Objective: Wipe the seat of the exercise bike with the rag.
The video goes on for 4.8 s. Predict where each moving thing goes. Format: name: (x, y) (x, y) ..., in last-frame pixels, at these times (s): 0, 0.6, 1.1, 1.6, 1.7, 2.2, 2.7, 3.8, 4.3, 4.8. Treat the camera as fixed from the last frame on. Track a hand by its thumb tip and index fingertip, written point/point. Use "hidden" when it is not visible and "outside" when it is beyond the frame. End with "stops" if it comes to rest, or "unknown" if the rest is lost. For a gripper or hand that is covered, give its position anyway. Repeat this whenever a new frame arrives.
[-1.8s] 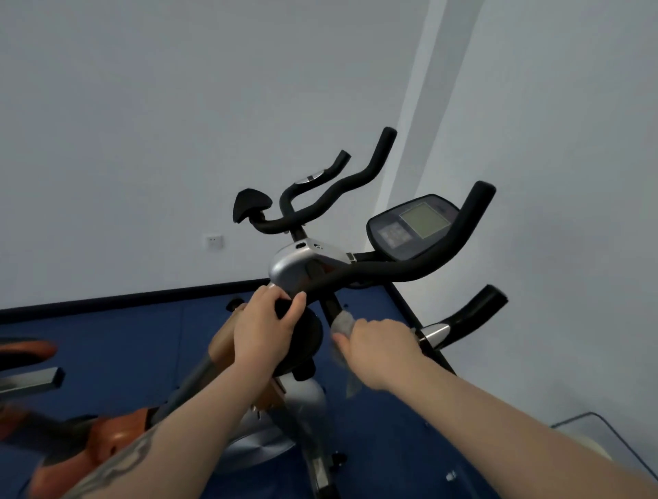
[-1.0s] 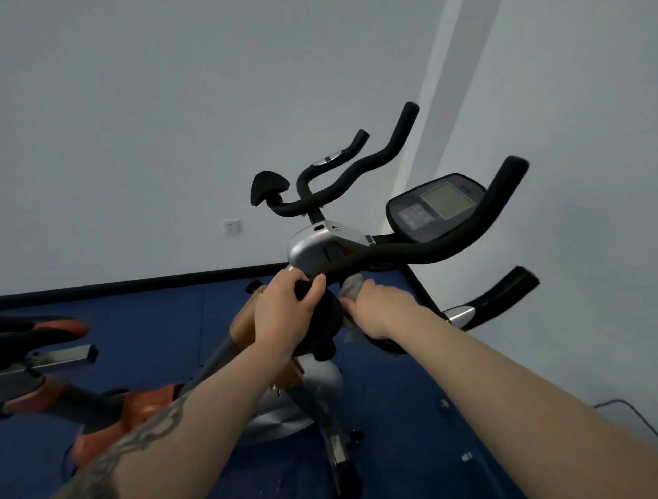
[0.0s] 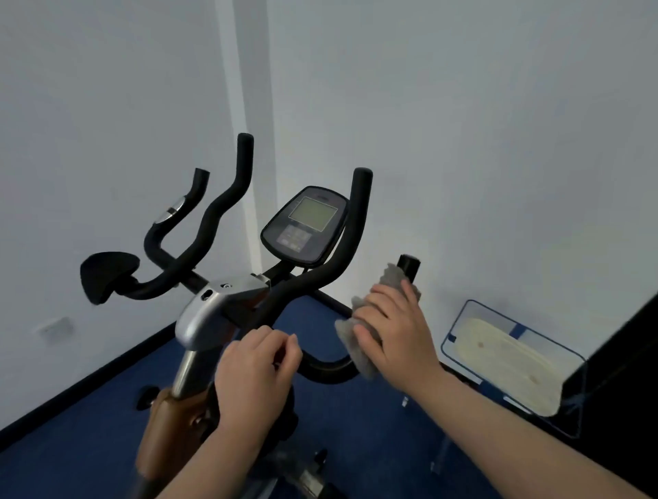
grey rag: (370, 314) (387, 258) (384, 290) (302, 361) (301, 359) (282, 345) (270, 330) (239, 316) stops
left hand: (291, 335)/(288, 356) (289, 331)/(286, 356) (287, 331)/(284, 353) (248, 342)/(249, 351) (243, 347)/(246, 352) (238, 345)/(239, 356) (237, 346)/(235, 360) (238, 352)/(231, 343) stops
right hand: (360, 316)/(360, 314) (396, 248)/(398, 239) (364, 303)/(374, 306) (314, 346)/(310, 339) (321, 355)/(303, 332) (281, 355)/(292, 339) (262, 337)/(278, 331) (216, 308)/(245, 306) (235, 321)/(248, 312) (224, 323)/(243, 321)

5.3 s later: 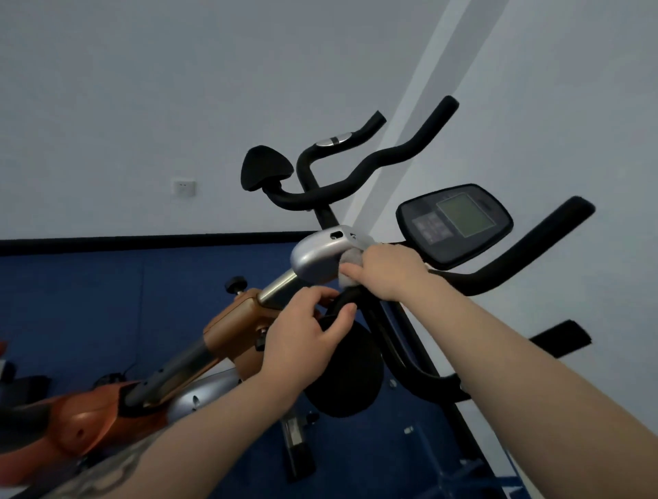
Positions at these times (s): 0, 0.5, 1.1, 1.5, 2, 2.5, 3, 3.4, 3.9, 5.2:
grey rag: (351, 266) (394, 311) (381, 332) (384, 338) (419, 313) (362, 282) (347, 288) (328, 303) (370, 279) (393, 341)
left hand: (352, 306)/(343, 295) (350, 306)/(340, 294) (337, 324)/(335, 318) (337, 323)/(337, 319) (341, 328)/(331, 323) (342, 332)/(329, 323) (345, 332)/(330, 321) (343, 333)/(332, 311) (348, 285)/(351, 288) (362, 309)/(368, 305)
right hand: (342, 264)/(362, 273) (388, 329)/(380, 289) (375, 332)/(385, 339) (377, 337)/(394, 340) (405, 308)/(417, 290) (345, 302)/(339, 283) (330, 289)/(330, 278) (310, 312)/(307, 306) (356, 274)/(360, 267) (400, 324)/(408, 341)

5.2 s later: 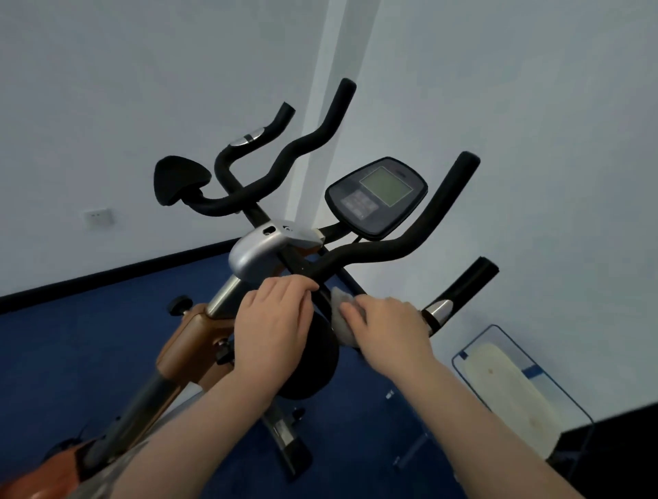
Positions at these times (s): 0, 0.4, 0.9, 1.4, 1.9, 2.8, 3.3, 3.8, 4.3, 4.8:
grey rag: (343, 316) (327, 296) (345, 316) (439, 290) (456, 264) (481, 258) (466, 286) (384, 317) (326, 294) (346, 323)
left hand: (306, 293)/(312, 288) (302, 295)/(307, 294) (311, 295)/(324, 288) (367, 297)/(382, 296) (367, 302)/(377, 307) (367, 302)/(376, 308) (367, 299)/(376, 304) (334, 299)/(344, 296) (296, 306)/(307, 299) (301, 304)/(313, 299)
right hand: (345, 298)/(358, 312) (319, 291)/(334, 292) (344, 344)/(346, 309) (434, 300)/(431, 287) (458, 266)/(459, 256) (495, 263)/(504, 250) (453, 295)/(480, 270) (361, 326)/(368, 319) (322, 304)/(335, 296) (356, 352)/(349, 312)

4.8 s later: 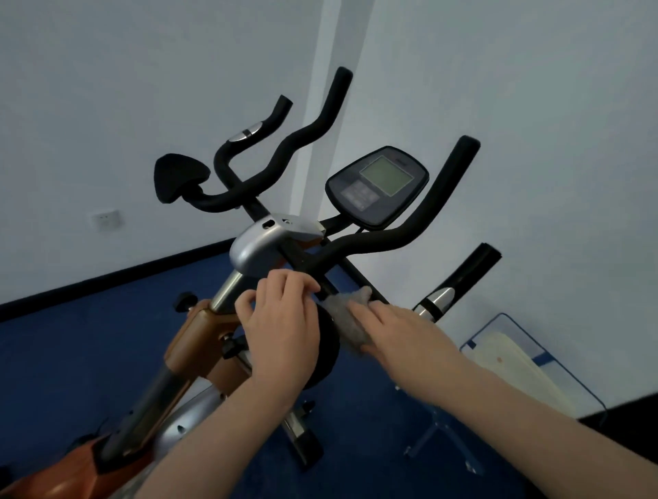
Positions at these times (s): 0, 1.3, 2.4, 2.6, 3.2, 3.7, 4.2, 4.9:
grey rag: (347, 314) (471, 234) (397, 291) (382, 303) (376, 295) (357, 320) (332, 303) (338, 300)
left hand: (300, 296)/(313, 290) (361, 293)/(367, 294) (307, 288)/(316, 281) (308, 287)/(317, 283) (308, 288)/(316, 285) stops
right hand: (358, 342)/(350, 302) (479, 234)/(482, 232) (353, 287)/(354, 290) (357, 316)/(352, 294) (381, 292)/(368, 271) (359, 316)/(354, 315) (330, 297)/(342, 295) (330, 308)/(325, 282)

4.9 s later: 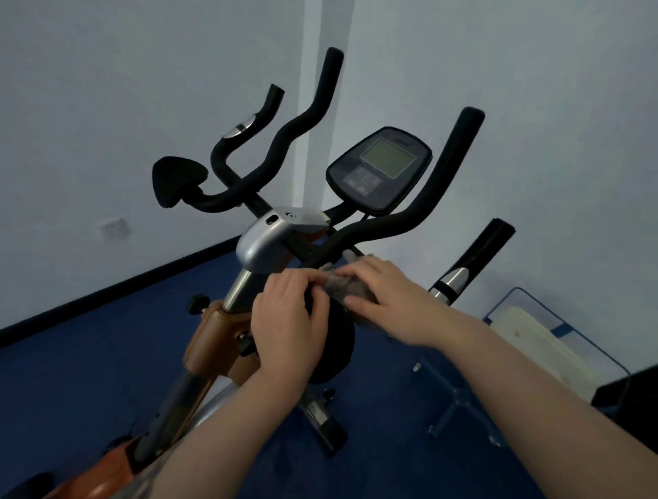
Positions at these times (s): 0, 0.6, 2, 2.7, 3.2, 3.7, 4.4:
grey rag: (350, 290) (354, 292) (446, 268) (416, 298) (352, 302) (341, 276) (370, 269)
left hand: (317, 286)/(324, 281) (319, 294)/(331, 291) (364, 279)/(379, 277) (336, 288)/(352, 285) (310, 288)/(319, 281) (311, 289)/(314, 283) (300, 281)/(292, 284)
right hand: (342, 299)/(334, 273) (351, 305)/(349, 280) (451, 287)/(441, 277) (408, 327)/(399, 288) (359, 297)/(340, 276) (328, 276)/(346, 277) (356, 269)/(356, 253)

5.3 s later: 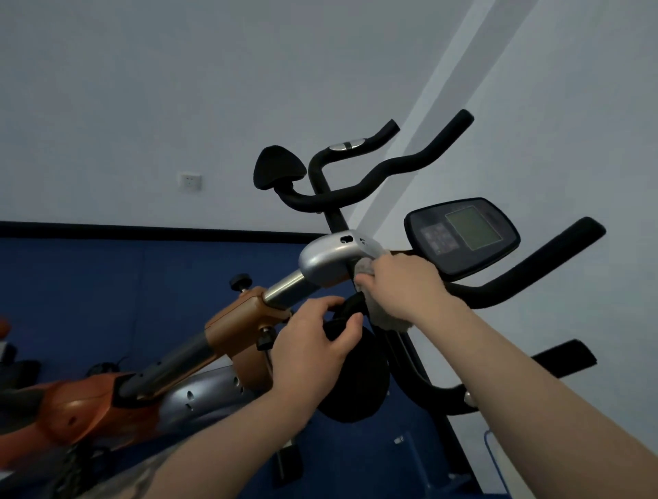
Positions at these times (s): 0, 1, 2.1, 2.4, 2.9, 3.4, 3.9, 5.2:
grey rag: (376, 296) (403, 370) (490, 378) (514, 383) (565, 351) (543, 354) (469, 387) (395, 352)
left hand: (359, 314)/(347, 295) (358, 327)/(365, 315) (426, 354)/(432, 356) (424, 355)/(429, 361) (422, 356)/(427, 364) (419, 353)/(428, 364) (378, 326)/(390, 324) (351, 321)/(343, 339)
right hand: (360, 266)/(377, 278) (399, 360)/(407, 354) (476, 398)/(478, 368) (508, 386)/(504, 363) (580, 334)/(592, 329) (551, 351)/(557, 332) (469, 385)/(472, 380) (388, 339)/(396, 331)

